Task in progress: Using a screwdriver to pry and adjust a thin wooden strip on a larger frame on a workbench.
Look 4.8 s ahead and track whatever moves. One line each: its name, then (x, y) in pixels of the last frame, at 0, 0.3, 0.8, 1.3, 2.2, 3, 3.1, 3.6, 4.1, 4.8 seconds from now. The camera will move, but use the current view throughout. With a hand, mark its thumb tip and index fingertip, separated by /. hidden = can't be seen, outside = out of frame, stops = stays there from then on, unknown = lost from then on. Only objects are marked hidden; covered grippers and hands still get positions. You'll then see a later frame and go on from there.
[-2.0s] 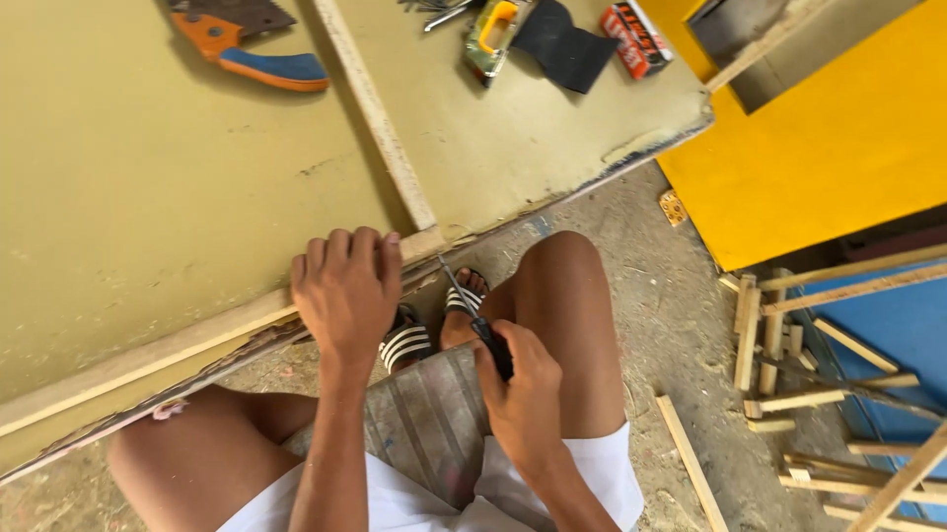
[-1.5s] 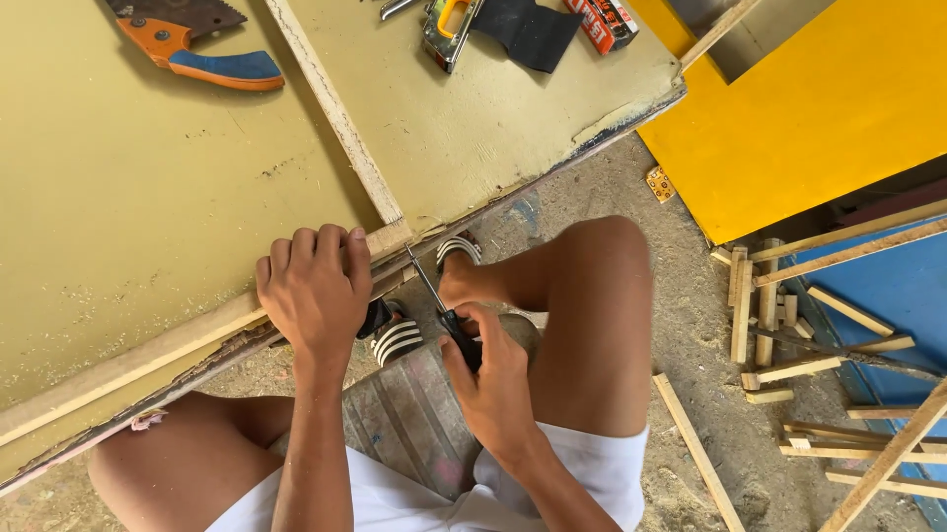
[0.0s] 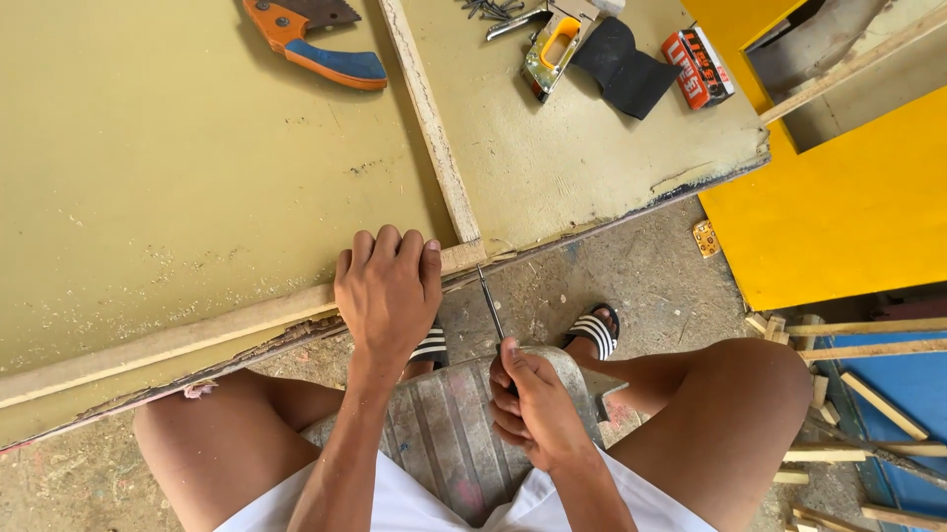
left hand: (430, 243)/(415, 262) (432, 242)/(413, 262) (432, 244)/(416, 263) (427, 244)/(415, 265) (427, 263)/(429, 265) (498, 296)/(509, 300) (490, 295)/(494, 308) (497, 298)/(497, 317) (502, 299)/(511, 308) (498, 299)/(510, 303)
right hand: (507, 336)/(508, 387) (519, 332)/(519, 376) (509, 355)/(515, 375) (514, 333)/(507, 378) (508, 360)/(500, 361) (510, 379)/(509, 366) (510, 389)/(513, 378) (503, 402)/(508, 390) (509, 407)/(516, 390) (516, 397)/(526, 392)

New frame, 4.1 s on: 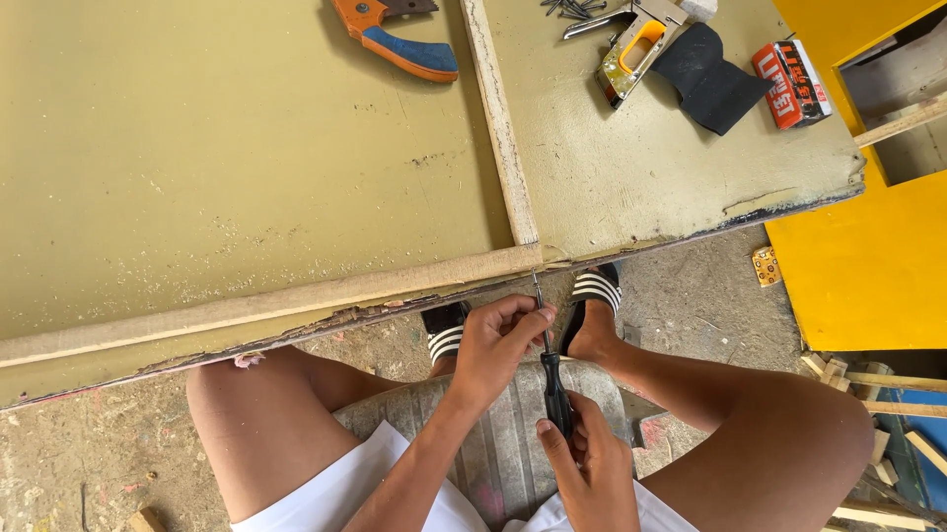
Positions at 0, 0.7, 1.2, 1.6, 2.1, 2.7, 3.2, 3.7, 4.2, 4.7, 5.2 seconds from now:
left hand: (550, 312)/(558, 322) (544, 311)/(556, 317) (558, 339)/(585, 362) (559, 357)/(563, 370) (576, 355)/(582, 366) (554, 334)/(589, 345) (513, 249)/(510, 243) (508, 248)/(510, 246) (510, 243)/(509, 245) (507, 254)/(512, 244) (503, 253)/(512, 243)
right hand: (544, 424)/(552, 407) (553, 415)/(562, 410) (557, 394)/(544, 429) (572, 382)/(539, 421) (551, 397)/(557, 400) (553, 386)/(551, 420) (560, 380)/(571, 427) (567, 374)/(550, 418) (569, 364)/(537, 391) (545, 352)/(551, 393) (566, 344)/(558, 386)

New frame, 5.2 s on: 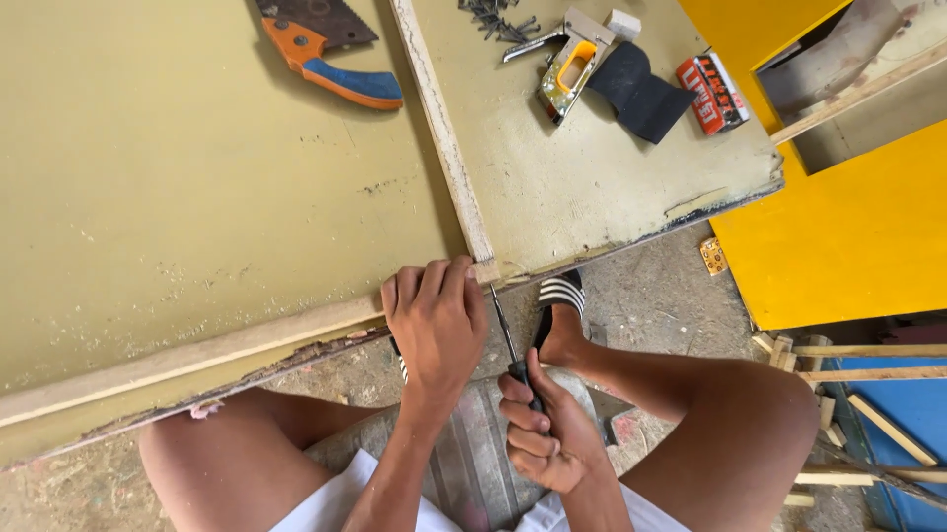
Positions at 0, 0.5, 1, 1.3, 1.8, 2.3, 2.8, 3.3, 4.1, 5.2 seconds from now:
black-handled screwdriver: (516, 365) (521, 358) (510, 343) (506, 357) (510, 356) (504, 366) (499, 368) (492, 369) (491, 368) (500, 367)
left hand: (464, 274)/(471, 264) (467, 287)/(471, 262) (459, 286)/(467, 269) (457, 283)/(467, 264) (456, 283)/(470, 264) (464, 286)/(466, 266) (484, 297)/(472, 268) (497, 303)/(470, 269) (483, 303)/(473, 266) (465, 284)/(463, 280)
right hand: (533, 355)/(529, 398) (515, 359)/(521, 382) (508, 340)/(519, 387) (502, 327)/(507, 379) (521, 330)/(510, 372) (494, 360)/(489, 366) (489, 360)/(481, 370) (483, 365)/(473, 375) (480, 361)/(471, 369) (496, 359)/(482, 368)

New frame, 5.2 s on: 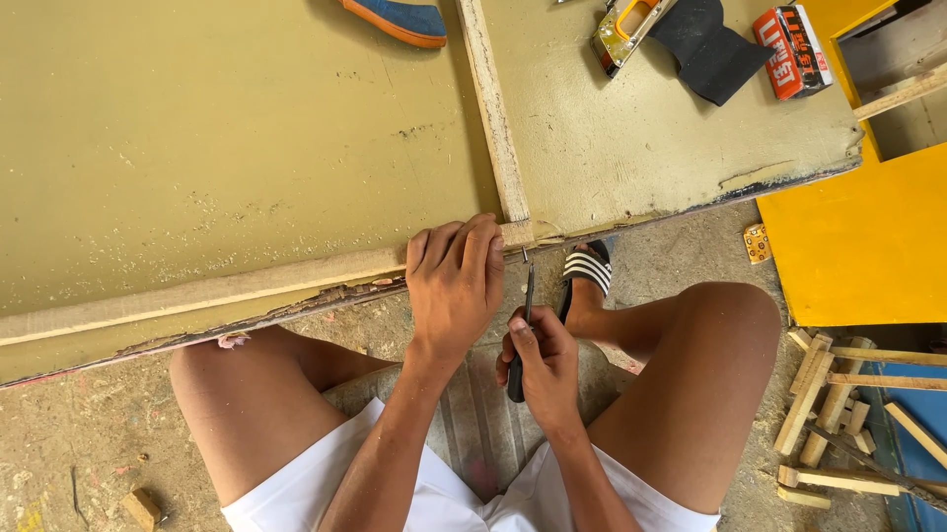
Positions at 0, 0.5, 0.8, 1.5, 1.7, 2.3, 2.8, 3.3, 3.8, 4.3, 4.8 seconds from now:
black-handled screwdriver: (525, 328) (527, 331) (528, 333) (532, 334) (528, 334) (530, 330) (537, 334) (546, 332) (544, 330) (541, 326) (536, 327)
right hand: (522, 319)/(507, 328) (524, 321)/(503, 324) (527, 321)/(503, 324) (536, 327)/(510, 325) (532, 328)/(508, 318) (544, 328)/(529, 314) (543, 361)/(537, 311) (546, 358)/(552, 312) (531, 339)/(540, 325) (530, 334)/(538, 315) (533, 323)/(536, 369)

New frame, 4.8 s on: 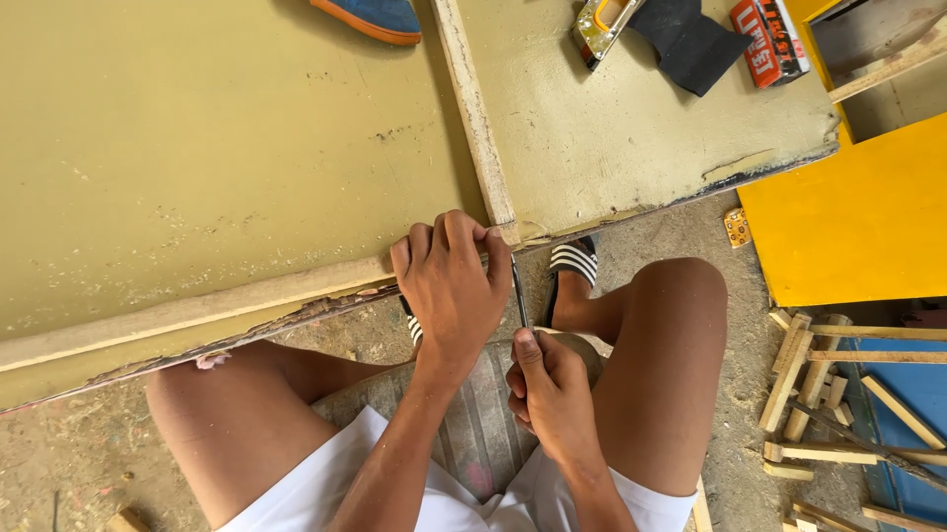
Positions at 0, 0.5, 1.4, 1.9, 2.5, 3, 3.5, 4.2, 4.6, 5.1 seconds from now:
left hand: (483, 230)/(477, 248) (481, 231)/(475, 245) (484, 233)/(482, 258) (494, 248)/(492, 243) (525, 293)/(539, 290) (528, 290)/(542, 287) (537, 354)/(563, 339) (545, 376)/(568, 375) (535, 370)/(579, 361) (539, 374)/(564, 364)
right hand: (522, 328)/(526, 374) (525, 319)/(535, 376) (529, 310)/(549, 363) (520, 344)/(527, 359) (549, 363)/(546, 354) (537, 402)/(562, 428) (549, 388)/(542, 421) (567, 381)/(530, 416) (538, 389)/(523, 383) (546, 380)/(529, 411)

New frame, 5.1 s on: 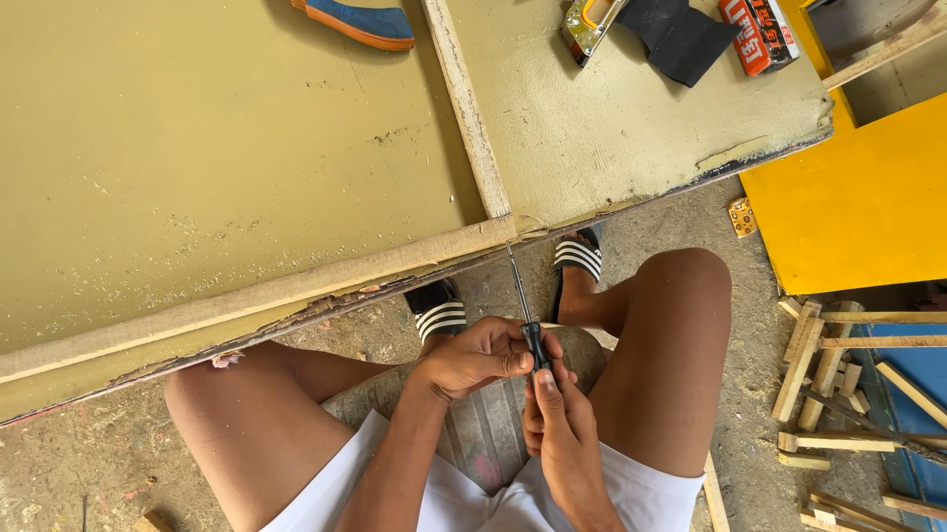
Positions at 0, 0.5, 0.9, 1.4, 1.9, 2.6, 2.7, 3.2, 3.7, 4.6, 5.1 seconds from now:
left hand: (533, 365)/(558, 355) (542, 368)/(552, 354) (546, 362)/(545, 352) (527, 332)/(565, 317) (531, 322)/(553, 323) (534, 325)/(522, 330) (537, 326)/(524, 329) (546, 322)/(512, 323) (547, 314)/(527, 321) (471, 238)/(473, 220) (472, 236)/(478, 218)
right hand: (543, 372)/(527, 402) (565, 356)/(530, 397) (545, 374)/(530, 403) (549, 353)/(530, 381) (551, 344)/(530, 382) (546, 345)/(523, 372) (533, 354)/(523, 377) (548, 337)/(522, 378) (540, 343)/(541, 379) (543, 335)/(532, 370) (555, 332)/(546, 365)

